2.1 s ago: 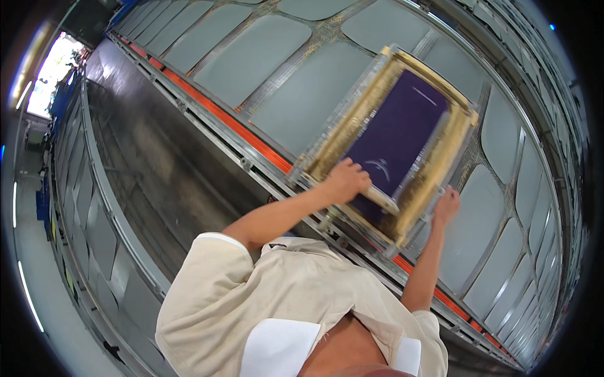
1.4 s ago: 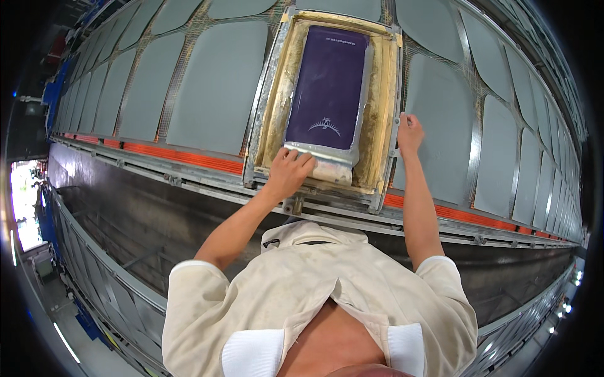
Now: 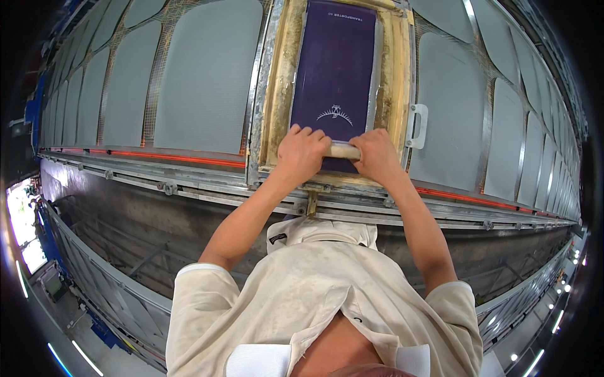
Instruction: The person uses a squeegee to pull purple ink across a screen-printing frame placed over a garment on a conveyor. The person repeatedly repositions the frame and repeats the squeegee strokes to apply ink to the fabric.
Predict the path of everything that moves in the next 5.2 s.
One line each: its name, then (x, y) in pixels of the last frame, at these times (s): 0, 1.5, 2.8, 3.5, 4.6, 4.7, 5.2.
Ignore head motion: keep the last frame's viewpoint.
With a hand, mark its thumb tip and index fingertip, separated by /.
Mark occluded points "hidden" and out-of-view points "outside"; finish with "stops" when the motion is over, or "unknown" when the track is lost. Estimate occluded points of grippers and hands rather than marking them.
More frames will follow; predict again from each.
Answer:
screen-printing frame with purple mesh: (333, 85) (333, 85) (223, 76) stops
wooden-handled squeegee: (334, 151) (333, 145) (204, 160) (231, 1) (214, 84) (219, 45) outside
left hand: (320, 151)/(322, 147) (318, 147)/(322, 144) (190, 159)/(192, 155) (223, 11)/(219, 6) (201, 89)/(199, 84) (207, 53)/(204, 48) (220, 2)/outside
right hand: (353, 156)/(353, 147) (349, 153)/(355, 140) (304, 72)/(307, 63) (241, 5)/outside (228, 91)/(232, 81) (232, 53)/(238, 42) (246, 6)/outside

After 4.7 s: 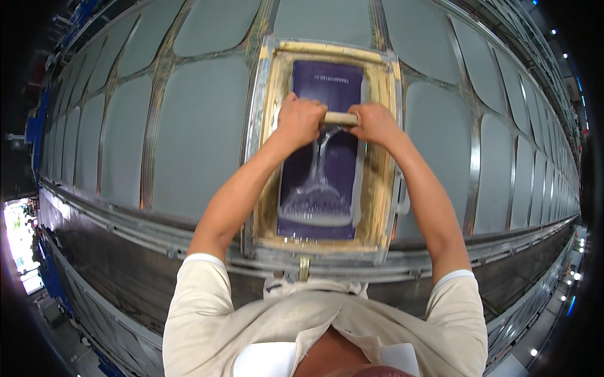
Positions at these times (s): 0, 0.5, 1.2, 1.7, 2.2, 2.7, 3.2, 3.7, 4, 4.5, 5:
screen-printing frame with purple mesh: (322, 148) (322, 148) (322, 148) (334, 140) (225, 130) (229, 134) (220, 140) stops
wooden-handled squeegee: (333, 119) (334, 59) (327, 215) (328, 220) (205, 212) (205, 199) (217, 60) (212, 105) (207, 207) (221, 70) (220, 71)
left hand: (320, 124)/(317, 118) (321, 60)/(321, 52) (311, 214)/(314, 209) (310, 218)/(312, 216) (197, 220)/(197, 210) (192, 200)/(195, 194) (210, 69)/(213, 61) (202, 112)/(204, 105) (193, 204)/(195, 201) (210, 78)/(210, 72) (212, 81)/(214, 71)
right hand: (348, 130)/(352, 119) (347, 72)/(352, 61) (359, 193)/(367, 178) (416, 146)/(417, 149) (295, 135)/(300, 138) (293, 144)/(301, 144) (229, 70)/(239, 54) (224, 113)/(230, 102) (221, 208)/(220, 199) (231, 80)/(240, 68) (231, 81)/(237, 70)

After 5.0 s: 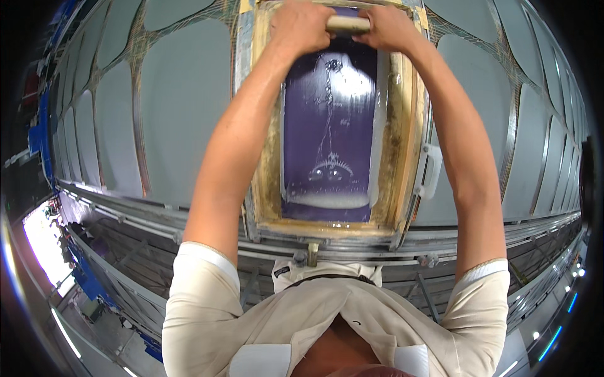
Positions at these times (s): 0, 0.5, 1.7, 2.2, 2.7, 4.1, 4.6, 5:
screen-printing frame with purple mesh: (330, 111) (330, 111) (197, 112) (204, 113) stops
wooden-handled squeegee: (340, 24) (337, 200) (195, 212) (189, 144) (189, 20) (194, 15) (191, 80) (201, 189)
left hand: (331, 36)/(330, 23) (319, 205)/(324, 195) (185, 219)/(186, 209) (180, 153)/(183, 139) (181, 34)/(183, 22) (183, 27)/(182, 19) (181, 91)/(181, 83) (190, 188)/(190, 184)
right hand: (358, 41)/(363, 28) (355, 201)/(365, 179) (270, 109)/(280, 110) (282, 118)/(294, 119) (200, 29)/(206, 9) (211, 22)/(216, 7) (208, 86)/(213, 72) (211, 197)/(217, 178)

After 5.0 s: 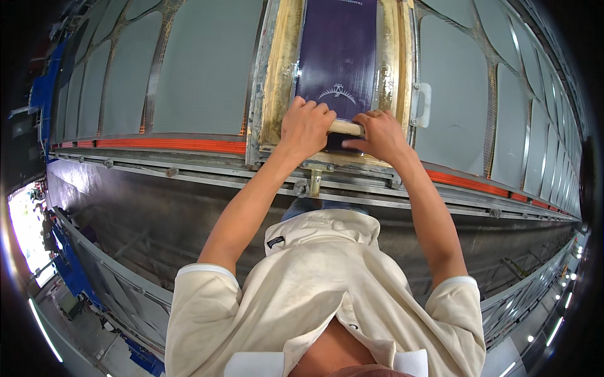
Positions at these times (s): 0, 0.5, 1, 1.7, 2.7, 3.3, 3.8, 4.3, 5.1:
screen-printing frame with purple mesh: (337, 66) (337, 70) (258, 53) (236, 64) (233, 61) (233, 61) (233, 61) (233, 61) (241, 59)
wooden-handled squeegee: (338, 127) (339, 138) (240, 117) (215, 104) (227, 21) (221, 55) outside (224, 78) (220, 124)
left hand: (323, 125)/(327, 119) (317, 141)/(325, 127) (224, 129)/(229, 114) (200, 114)/(208, 97) (220, 28)/(220, 24) (210, 61)/(212, 54) outside (215, 82)/(215, 75) (208, 131)/(213, 121)
right hand: (350, 136)/(358, 119) (426, 81)/(425, 87) (345, 55)/(347, 61) (307, 58)/(313, 63) (241, 28)/(246, 19) (234, 57)/(239, 49) outside (241, 85)/(247, 77) (310, 51)/(320, 57)

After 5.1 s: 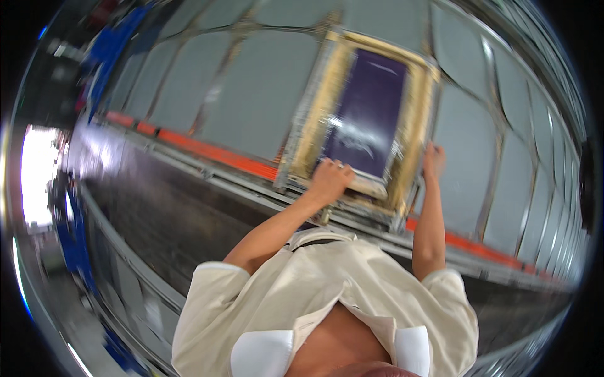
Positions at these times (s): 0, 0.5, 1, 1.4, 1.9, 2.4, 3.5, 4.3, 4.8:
screen-printing frame with purple mesh: (364, 123) (340, 101) (277, 93) (279, 95) (279, 95) (279, 95) (279, 95) (279, 95) (285, 87)
wooden-handled squeegee: (355, 182) (327, 162) (249, 164) (269, 103) (300, 30) (276, 93) (303, 39) (260, 146) (258, 147)
left hand: (340, 183)/(349, 177) (311, 161)/(316, 157) (237, 164)/(244, 155) (257, 104)/(263, 98) (293, 35)/(295, 29) (266, 93)/(269, 88) (289, 44)/(289, 40) (250, 150)/(256, 141) (245, 152)/(250, 142)
right hand: (430, 142)/(432, 147) (416, 124)/(418, 129) (344, 104)/(350, 110) (340, 113)/(347, 116) (308, 37)/(316, 29) (286, 99)/(292, 93) (307, 50)/(317, 43) (330, 102)/(342, 104) (347, 99)/(353, 104)

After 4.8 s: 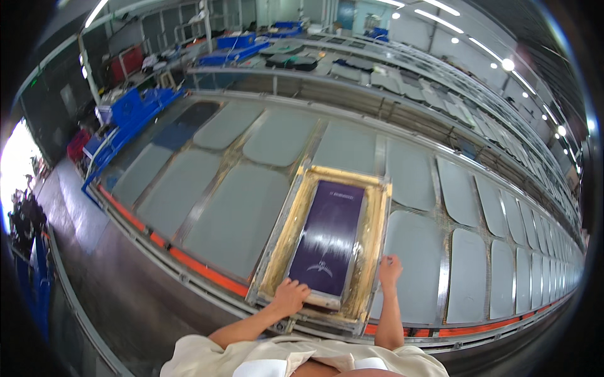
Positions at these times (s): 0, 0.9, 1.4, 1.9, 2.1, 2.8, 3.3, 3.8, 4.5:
screen-printing frame with purple mesh: (327, 243) (264, 224) (262, 225) (262, 225) (262, 225) (262, 225) (262, 225) (262, 225) (269, 230)
wooden-handled squeegee: (313, 299) (232, 283) (266, 208) (287, 169) (278, 186) (267, 212) (287, 170) (249, 254) (244, 267)
left hand: (299, 302)/(305, 294) (223, 280)/(227, 277) (258, 206)/(263, 204) (281, 174)/(281, 169) (272, 190)/(273, 186) (259, 214)/(260, 209) (281, 174)/(281, 169) (240, 252)/(244, 247) (236, 266)/(239, 264)
right hand: (382, 256)/(386, 258) (319, 235)/(324, 239) (309, 221)/(316, 221) (290, 178)/(298, 175) (282, 195)/(290, 190) (271, 219)/(278, 214) (290, 178)/(297, 173) (253, 259)/(263, 253) (326, 239)/(330, 245)

